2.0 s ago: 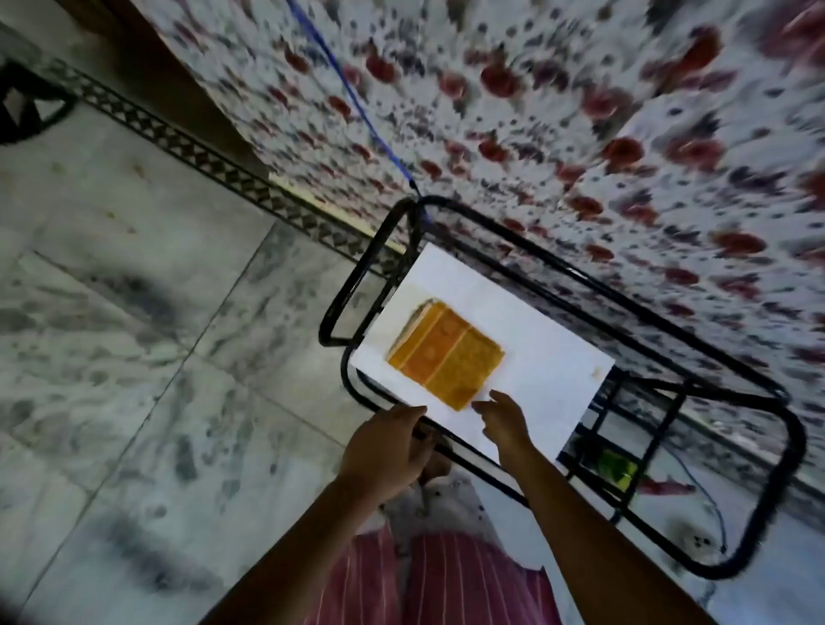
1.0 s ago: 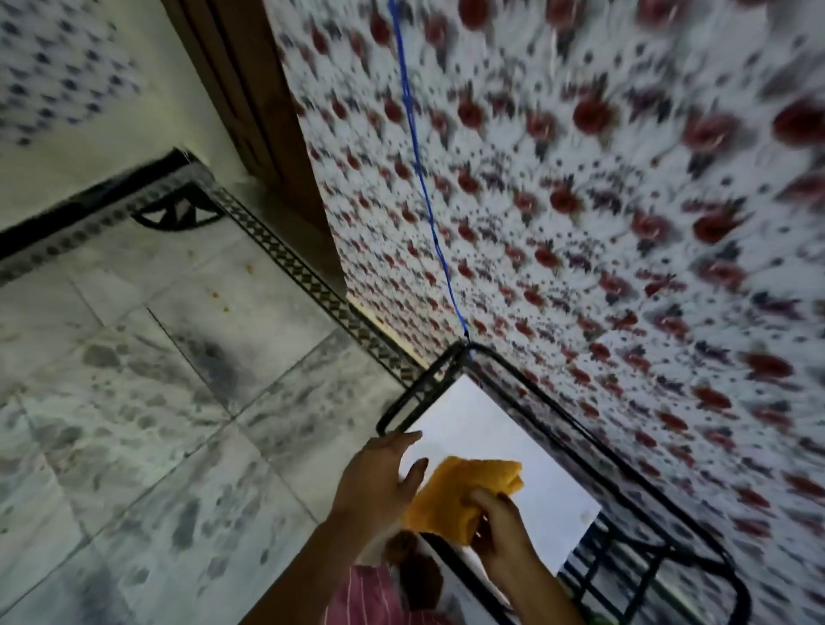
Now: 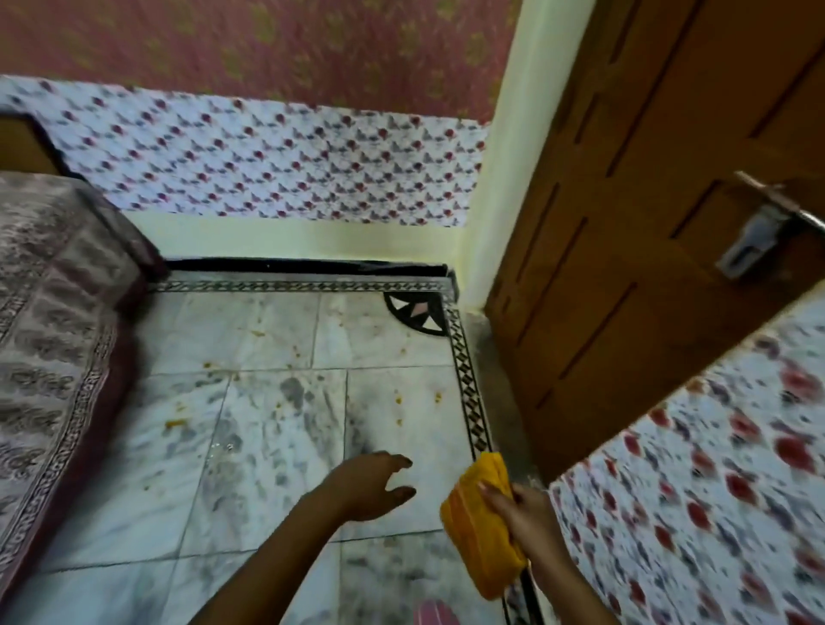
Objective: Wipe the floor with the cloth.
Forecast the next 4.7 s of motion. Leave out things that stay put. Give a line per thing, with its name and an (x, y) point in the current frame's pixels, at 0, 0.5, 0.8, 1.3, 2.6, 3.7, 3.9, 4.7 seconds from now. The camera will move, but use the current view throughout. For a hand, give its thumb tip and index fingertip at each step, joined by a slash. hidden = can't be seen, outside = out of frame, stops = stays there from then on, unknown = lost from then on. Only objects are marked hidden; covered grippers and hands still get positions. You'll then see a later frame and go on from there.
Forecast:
yellow-orange cloth: (483, 524) (427, 322) (395, 396) (398, 437) (418, 420) (406, 407) (431, 368) (403, 369)
left hand: (417, 484)/(413, 451) (402, 362)/(392, 365) (379, 403)/(375, 401) (374, 428)/(372, 423) (380, 412)/(376, 408) (368, 410)/(365, 406) (370, 409)/(366, 406) (355, 420)/(351, 420)
right hand: (478, 484)/(479, 500) (419, 354)/(418, 351) (405, 411)/(404, 404) (406, 453)/(397, 442) (419, 424)/(416, 414) (416, 425)/(405, 410) (430, 375)/(435, 362) (402, 373)/(399, 359)

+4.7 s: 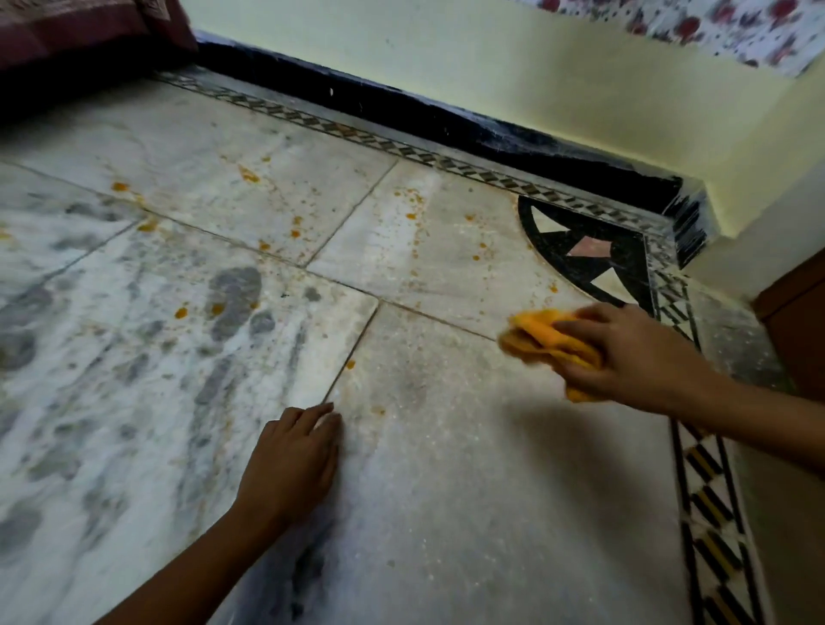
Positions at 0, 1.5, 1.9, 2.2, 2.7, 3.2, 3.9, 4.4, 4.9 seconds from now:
yellow-orange cloth: (554, 345) (412, 384) (382, 543) (456, 369) (475, 461) (323, 487) (337, 542) (258, 474) (296, 393)
left hand: (332, 443)/(328, 433) (224, 465)/(231, 453) (219, 455)/(232, 444) (241, 455)/(248, 443) (247, 432)/(251, 414) (224, 429)/(228, 408) (205, 443)/(211, 419) (193, 458)/(203, 437) (144, 519)/(159, 491)
right hand: (546, 359)/(540, 311) (397, 405)/(411, 363) (414, 562)/(390, 522) (425, 370)/(458, 340) (499, 490)/(473, 439) (332, 524)/(315, 480) (361, 563)/(335, 529) (249, 527)/(252, 462) (259, 438)/(293, 380)

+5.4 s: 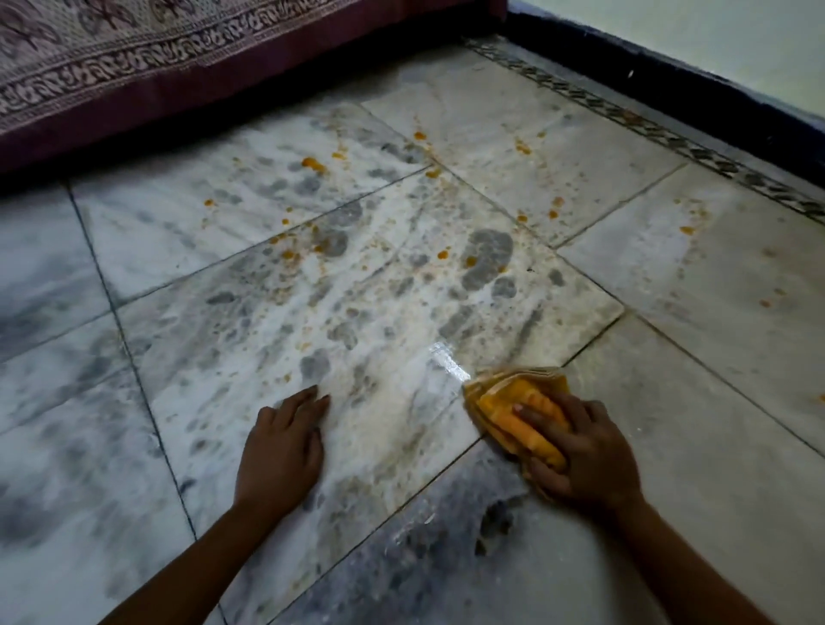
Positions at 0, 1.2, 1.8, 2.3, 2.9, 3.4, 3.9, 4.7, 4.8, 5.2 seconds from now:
yellow-orange cloth: (518, 412) (482, 381) (527, 328) (623, 408) (567, 461) (466, 278) (623, 390) (559, 402) (562, 354) (383, 402)
left hand: (317, 426)/(322, 405) (320, 394)/(332, 385) (357, 358)/(365, 352) (378, 329)/(387, 317) (384, 325)/(393, 309) (388, 323)/(393, 300) (383, 330)/(388, 305) (365, 354)/(368, 340) (357, 366)/(362, 352) (327, 371)/(330, 364)
right hand: (524, 452)/(516, 402) (440, 406)/(476, 371) (489, 337)/(522, 309) (612, 431)/(622, 382) (582, 495)/(565, 448) (429, 301)/(451, 267) (625, 425)/(627, 372) (557, 444)/(549, 384) (534, 375)/(561, 330) (369, 476)/(373, 416)

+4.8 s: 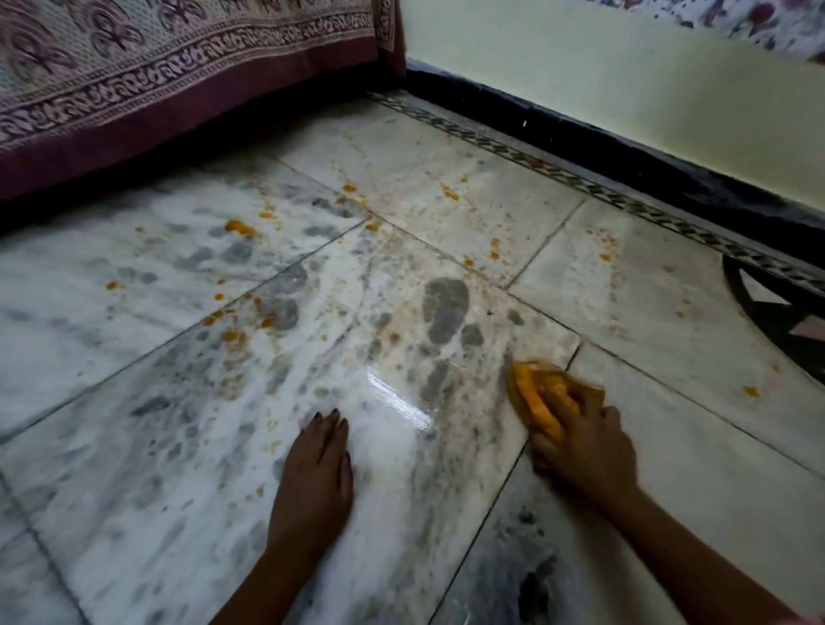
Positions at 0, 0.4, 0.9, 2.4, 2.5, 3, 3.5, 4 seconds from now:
yellow-orange cloth: (548, 397) (383, 493) (409, 403) (218, 429) (185, 537) (219, 392) (364, 352) (303, 372)
left hand: (342, 455)/(340, 434) (314, 474)/(308, 459) (269, 495)/(264, 472) (68, 557)/(72, 521) (79, 536)/(82, 502) (112, 498)/(118, 468) (172, 477)/(172, 449) (321, 383)/(299, 330)
right hand: (527, 424)/(540, 373) (389, 592)/(373, 511) (380, 440)/(394, 388) (199, 494)/(213, 438) (204, 606)/(180, 543) (211, 440)/(221, 390) (340, 388)/(356, 361) (283, 288)/(306, 316)

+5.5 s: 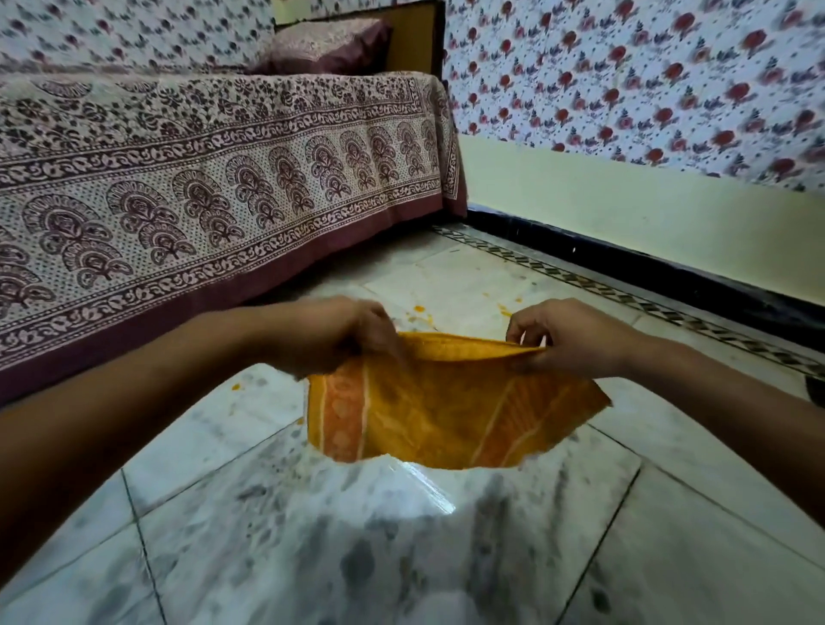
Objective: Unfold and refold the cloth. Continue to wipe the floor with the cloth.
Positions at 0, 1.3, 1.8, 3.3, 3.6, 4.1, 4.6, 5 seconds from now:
yellow-orange cloth: (445, 399) (482, 526) (501, 429) (546, 473) (490, 459) (527, 439) (505, 459) (356, 492)
left hand: (366, 359)/(414, 367) (482, 489)/(480, 500) (477, 416)/(487, 385) (409, 430)/(419, 415) (409, 421)/(415, 405) (398, 421)/(403, 411) (352, 454)/(361, 445) (264, 456)/(265, 447)
right hand: (502, 368)/(505, 355) (493, 498)/(502, 479) (542, 414)/(529, 399) (537, 490)/(537, 459) (488, 484)/(491, 446) (531, 458)/(536, 434) (504, 482)/(502, 440) (345, 524)/(348, 483)

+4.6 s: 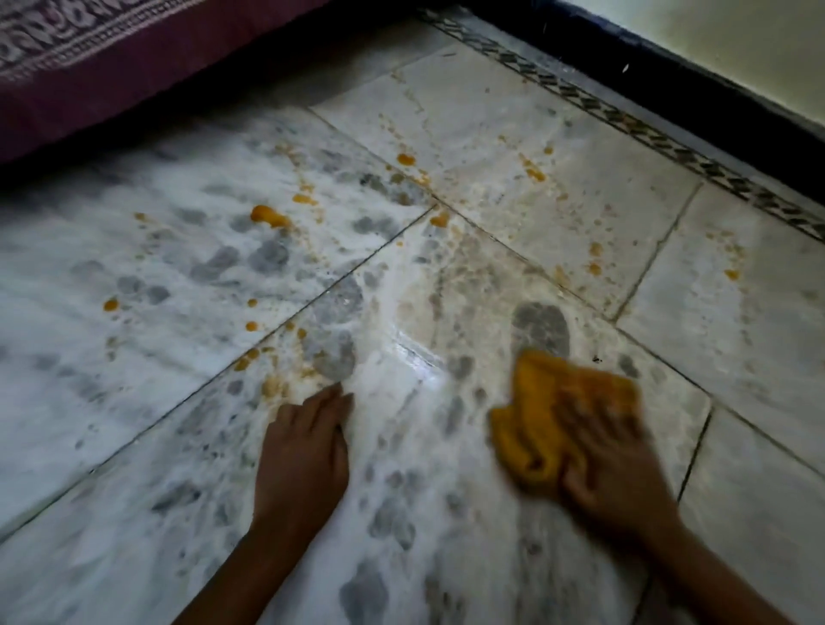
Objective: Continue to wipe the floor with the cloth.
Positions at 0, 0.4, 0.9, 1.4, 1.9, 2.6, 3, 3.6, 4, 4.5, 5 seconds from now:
yellow-orange cloth: (557, 419) (349, 488) (266, 429) (216, 412) (182, 313) (88, 434) (188, 268) (320, 247) (457, 257) (478, 313) (390, 377)
left hand: (336, 426)/(344, 399) (184, 442)/(187, 414) (145, 440)/(142, 404) (62, 464)/(62, 428) (31, 482)/(29, 440) outside outside (160, 371)/(151, 340) (224, 325)/(216, 302) (236, 311)/(224, 287) (234, 313)/(223, 291)
right hand: (556, 452)/(551, 389) (339, 543)/(333, 471) (238, 493)/(247, 427) (192, 472)/(200, 405) (142, 356)/(174, 301) (89, 485)/(100, 435) (168, 293)/(183, 260) (291, 275)/(316, 233) (441, 279)/(452, 244) (483, 348)/(463, 303) (410, 408)/(381, 366)

